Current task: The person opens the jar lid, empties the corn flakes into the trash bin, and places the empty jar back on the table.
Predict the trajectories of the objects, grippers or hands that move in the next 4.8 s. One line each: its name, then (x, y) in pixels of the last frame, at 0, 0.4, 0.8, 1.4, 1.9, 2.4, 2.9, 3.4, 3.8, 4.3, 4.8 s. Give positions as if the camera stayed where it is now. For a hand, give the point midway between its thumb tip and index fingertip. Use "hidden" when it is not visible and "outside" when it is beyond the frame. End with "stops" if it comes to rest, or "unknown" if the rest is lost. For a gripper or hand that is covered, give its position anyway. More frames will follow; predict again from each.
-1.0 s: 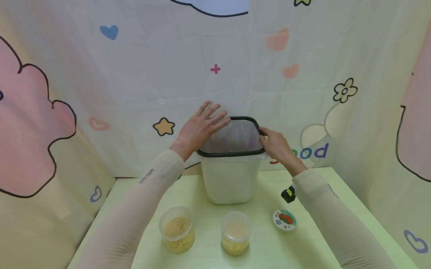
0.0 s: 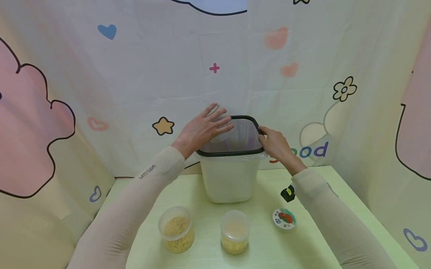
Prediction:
clear plastic jar: (218, 129) (218, 130) (219, 132) (216, 125) (215, 124) (217, 126) (217, 126) (217, 123) stops
left hand: (219, 128) (219, 130) (219, 132) (217, 125) (217, 125) (218, 127) (218, 125) (219, 123) (218, 121) (216, 117) (214, 118)

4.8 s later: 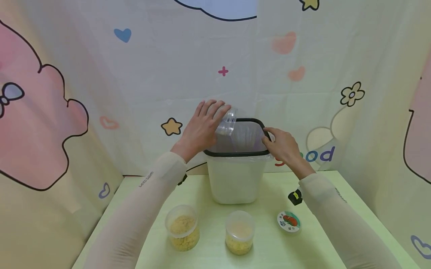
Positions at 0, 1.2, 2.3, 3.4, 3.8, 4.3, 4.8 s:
clear plastic jar: (226, 122) (223, 127) (222, 148) (230, 179) (238, 189) (250, 200) (261, 205)
left hand: (222, 120) (217, 127) (217, 148) (229, 177) (236, 185) (250, 195) (259, 199)
right hand: (262, 133) (258, 140) (264, 160) (269, 176) (272, 179) (281, 184) (288, 187)

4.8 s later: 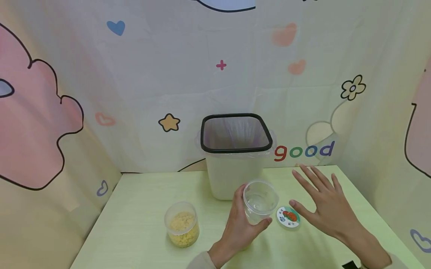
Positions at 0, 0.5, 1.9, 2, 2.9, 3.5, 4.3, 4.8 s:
clear plastic jar: (260, 202) (267, 201) (286, 211) (286, 212) (286, 221) (285, 223) (285, 225) (282, 227)
left hand: (258, 196) (264, 196) (281, 206) (281, 207) (280, 216) (278, 218) (279, 221) (280, 216)
right hand: (288, 184) (296, 190) (304, 201) (304, 202) stops

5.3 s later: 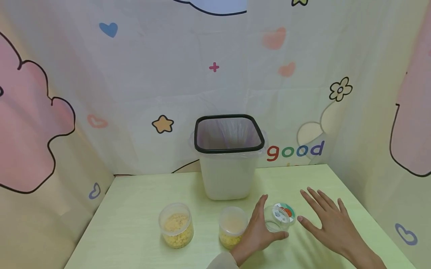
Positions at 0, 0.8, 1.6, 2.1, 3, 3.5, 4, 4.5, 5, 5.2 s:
left hand: (275, 208) (271, 195) (254, 193) (243, 195) (232, 204) (229, 209) (228, 213) (232, 217) stops
right hand: (295, 200) (290, 193) (280, 190) (269, 190) (255, 196) unknown

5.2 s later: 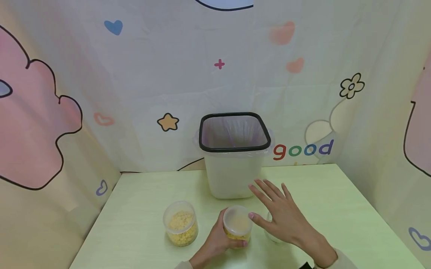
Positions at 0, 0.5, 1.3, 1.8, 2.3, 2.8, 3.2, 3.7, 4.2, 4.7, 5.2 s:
small clear jar of corn flakes: (237, 228) (234, 226) (234, 218) (233, 216) (231, 216) (229, 217) (229, 216) (228, 215) stops
translucent white jar lid: (238, 220) (237, 217) (237, 211) stops
left hand: (239, 218) (239, 216) (239, 207) (237, 206) (237, 208) (237, 209) (235, 207) stops
right hand: (248, 196) (239, 197) (229, 200) (225, 204) (226, 206) (226, 206) (226, 205) (226, 203) (226, 208) (228, 216) (226, 206)

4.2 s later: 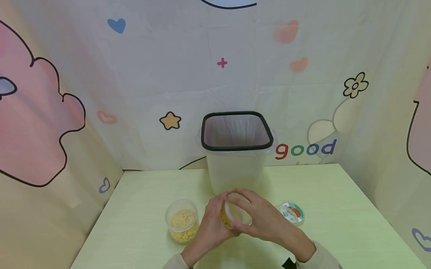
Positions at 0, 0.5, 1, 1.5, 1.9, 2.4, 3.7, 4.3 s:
small clear jar of corn flakes: (231, 214) (231, 214) (230, 211) (230, 209) (229, 208) (229, 207) stops
translucent white jar lid: (238, 208) (238, 210) (238, 207) (239, 203) (238, 202) (239, 204) (238, 198) (238, 200)
left hand: (237, 206) (237, 206) (236, 203) (235, 202) (235, 201) (234, 200) stops
right hand: (228, 207) (230, 214) (228, 204) (232, 189) (229, 192) (228, 199) (231, 186) (229, 193)

